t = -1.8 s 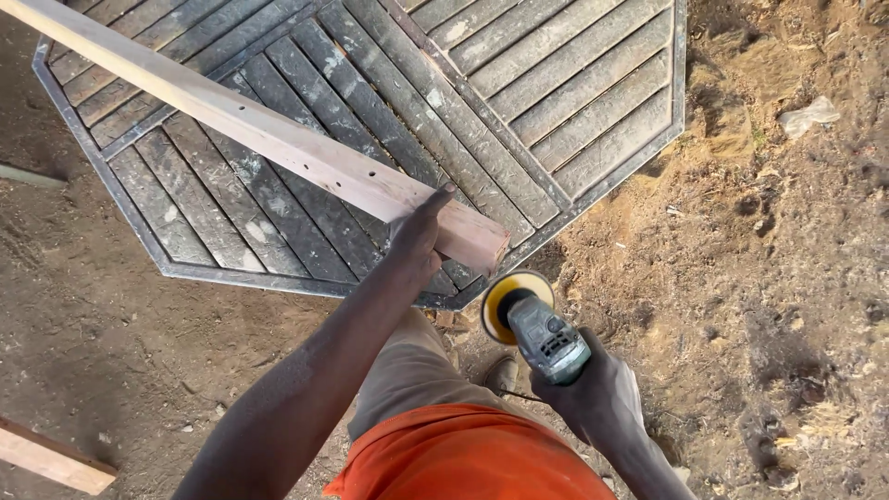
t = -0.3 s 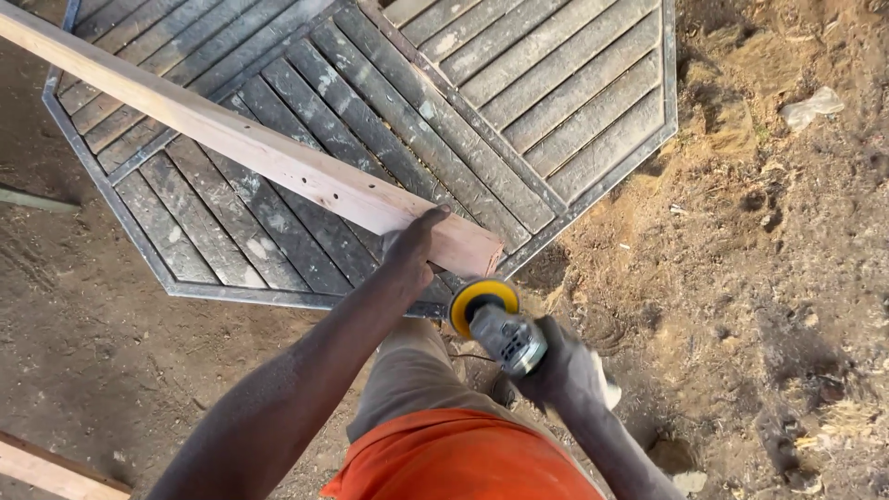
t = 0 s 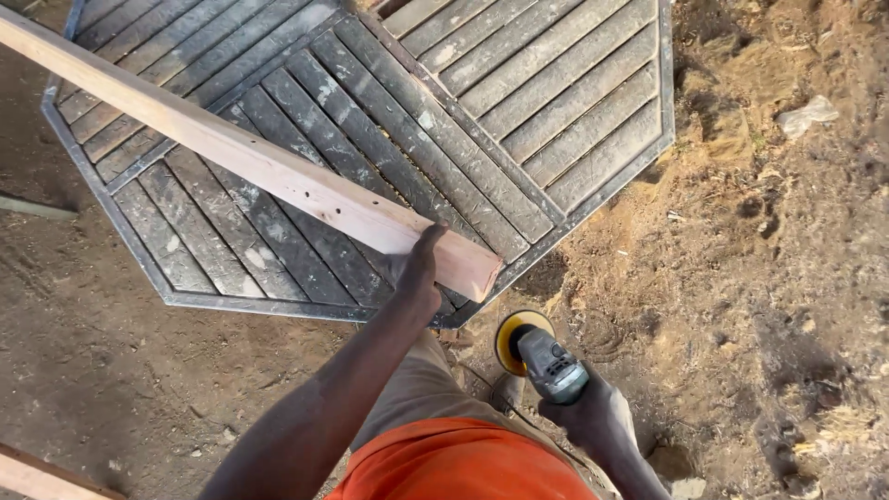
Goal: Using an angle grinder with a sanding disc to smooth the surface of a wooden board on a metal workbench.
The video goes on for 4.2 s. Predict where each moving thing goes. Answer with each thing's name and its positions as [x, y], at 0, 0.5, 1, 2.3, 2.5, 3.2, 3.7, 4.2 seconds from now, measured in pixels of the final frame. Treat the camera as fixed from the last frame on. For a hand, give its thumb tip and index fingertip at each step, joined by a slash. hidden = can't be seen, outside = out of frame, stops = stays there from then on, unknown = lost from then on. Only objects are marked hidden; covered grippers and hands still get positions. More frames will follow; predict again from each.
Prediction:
long pale wooden board with drilled holes: [250, 157] [273, 156] [244, 140] [264, 134] [254, 131] [243, 149] [248, 180] [257, 188]
angle grinder with yellow sanding disc: [550, 365] [567, 366] [525, 325] [525, 319] [513, 330] [541, 328] [555, 298] [551, 311]
left hand: [450, 225]/[398, 255] [437, 226]/[436, 218] [436, 211]/[433, 214] [440, 198]/[433, 210] [440, 196]/[437, 208] [419, 216]/[418, 217] [411, 252]/[410, 254] [404, 264]/[408, 261]
right hand: [543, 407]/[560, 369] [553, 409]/[571, 379] [522, 363]/[546, 317] [516, 350]/[540, 326] [509, 357]/[534, 330] [529, 378]/[549, 322] [540, 347]/[575, 317] [534, 359]/[570, 328]

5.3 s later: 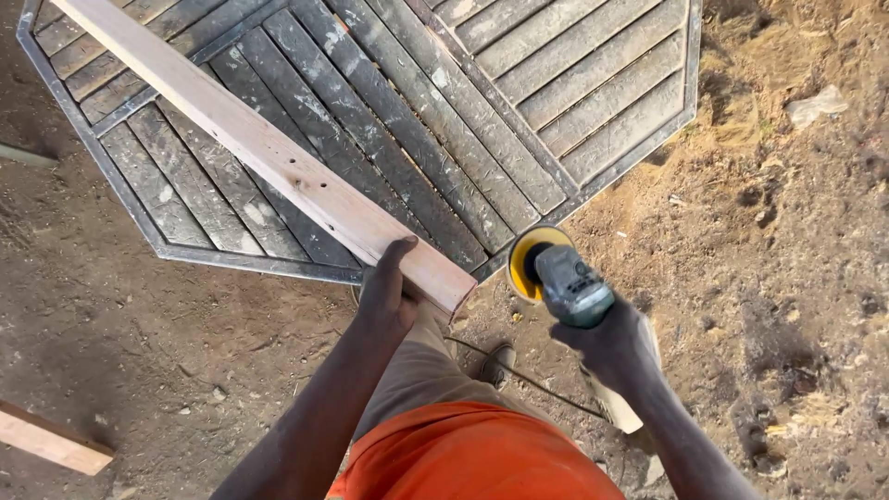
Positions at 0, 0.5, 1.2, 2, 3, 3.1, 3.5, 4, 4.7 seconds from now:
long pale wooden board with drilled holes: [257, 143] [291, 123] [301, 114] [305, 101] [307, 101] [301, 93] [274, 115] [290, 142] [354, 100]
angle grinder with yellow sanding disc: [571, 286] [562, 338] [529, 340] [525, 349] [522, 330] [518, 345] [573, 338] [567, 353] [366, 306]
left hand: [415, 240]/[408, 253] [459, 221]/[446, 231] [470, 214]/[452, 230] [482, 196]/[435, 221] [481, 199]/[433, 222] [479, 196]/[451, 214] [454, 256]/[422, 275] [446, 286]/[437, 288] [221, 381]/[230, 386]
right hand: [541, 333]/[573, 311] [547, 384]/[563, 361] [536, 385]/[543, 333] [524, 381]/[546, 355] [528, 363]/[543, 327] [527, 381]/[538, 349] [553, 375]/[573, 348] [541, 399]/[552, 364] [346, 342]/[358, 327]

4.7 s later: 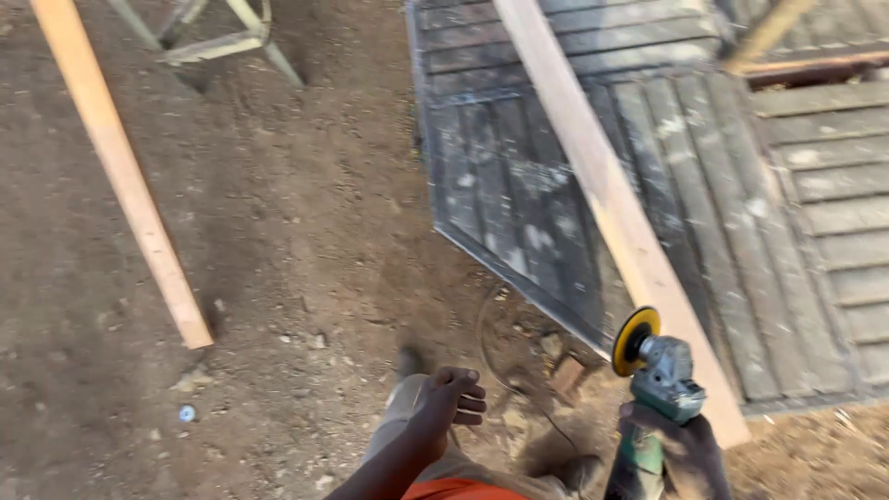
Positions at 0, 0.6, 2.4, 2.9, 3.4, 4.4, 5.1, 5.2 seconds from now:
long pale wooden board with drilled holes: [590, 156] [590, 156] [590, 156] outside outside outside outside outside
angle grinder with yellow sanding disc: [663, 389] [464, 190] outside outside outside outside outside outside
left hand: [476, 374]/[474, 382] [299, 264]/[302, 272] outside outside outside outside outside outside
right hand: [624, 411]/[633, 400] [464, 215]/[485, 205] outside unknown

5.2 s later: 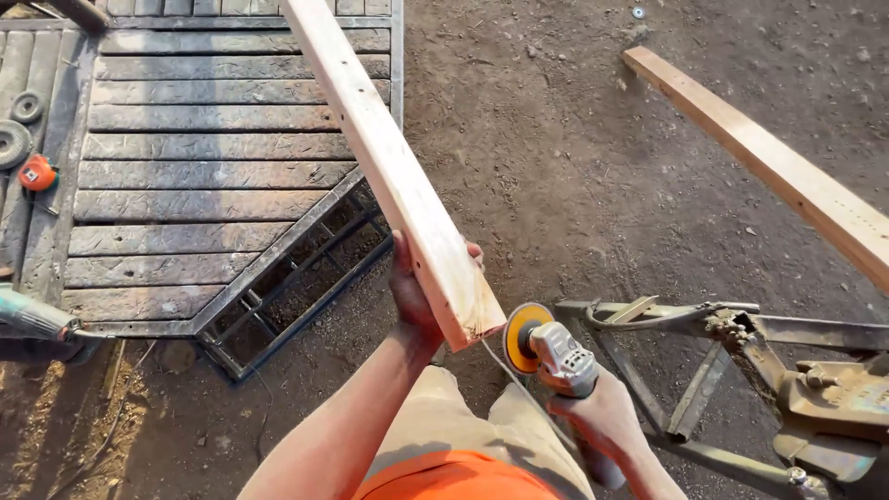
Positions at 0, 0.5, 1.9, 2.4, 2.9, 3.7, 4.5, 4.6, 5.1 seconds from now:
long pale wooden board with drilled holes: [372, 128] [379, 128] [420, 219] [416, 215] [413, 210] [357, 81] [355, 97] [360, 102] [296, 108]
angle grinder with yellow sanding disc: [561, 361] [553, 370] [489, 398] [491, 397] [493, 395] [538, 401] [549, 387] [549, 376] [555, 312]
left hand: [397, 232]/[456, 230] [404, 227]/[461, 223] [430, 242]/[474, 264] unknown
right hand: [550, 406]/[557, 375] [542, 417]/[555, 382] [508, 425]/[511, 421] unknown

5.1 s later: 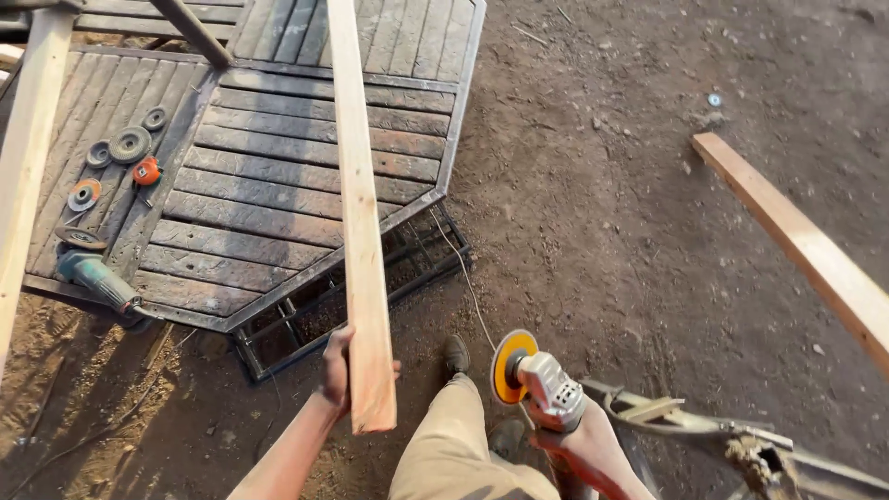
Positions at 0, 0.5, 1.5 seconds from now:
long pale wooden board with drilled holes: [354, 153] [333, 156] [333, 156]
angle grinder with yellow sanding disc: [549, 390] [504, 139] outside
left hand: [349, 330]/[388, 340] [374, 271]/[357, 265] [476, 25]/[467, 35]
right hand: [535, 437]/[540, 407] [491, 123]/[493, 130] outside

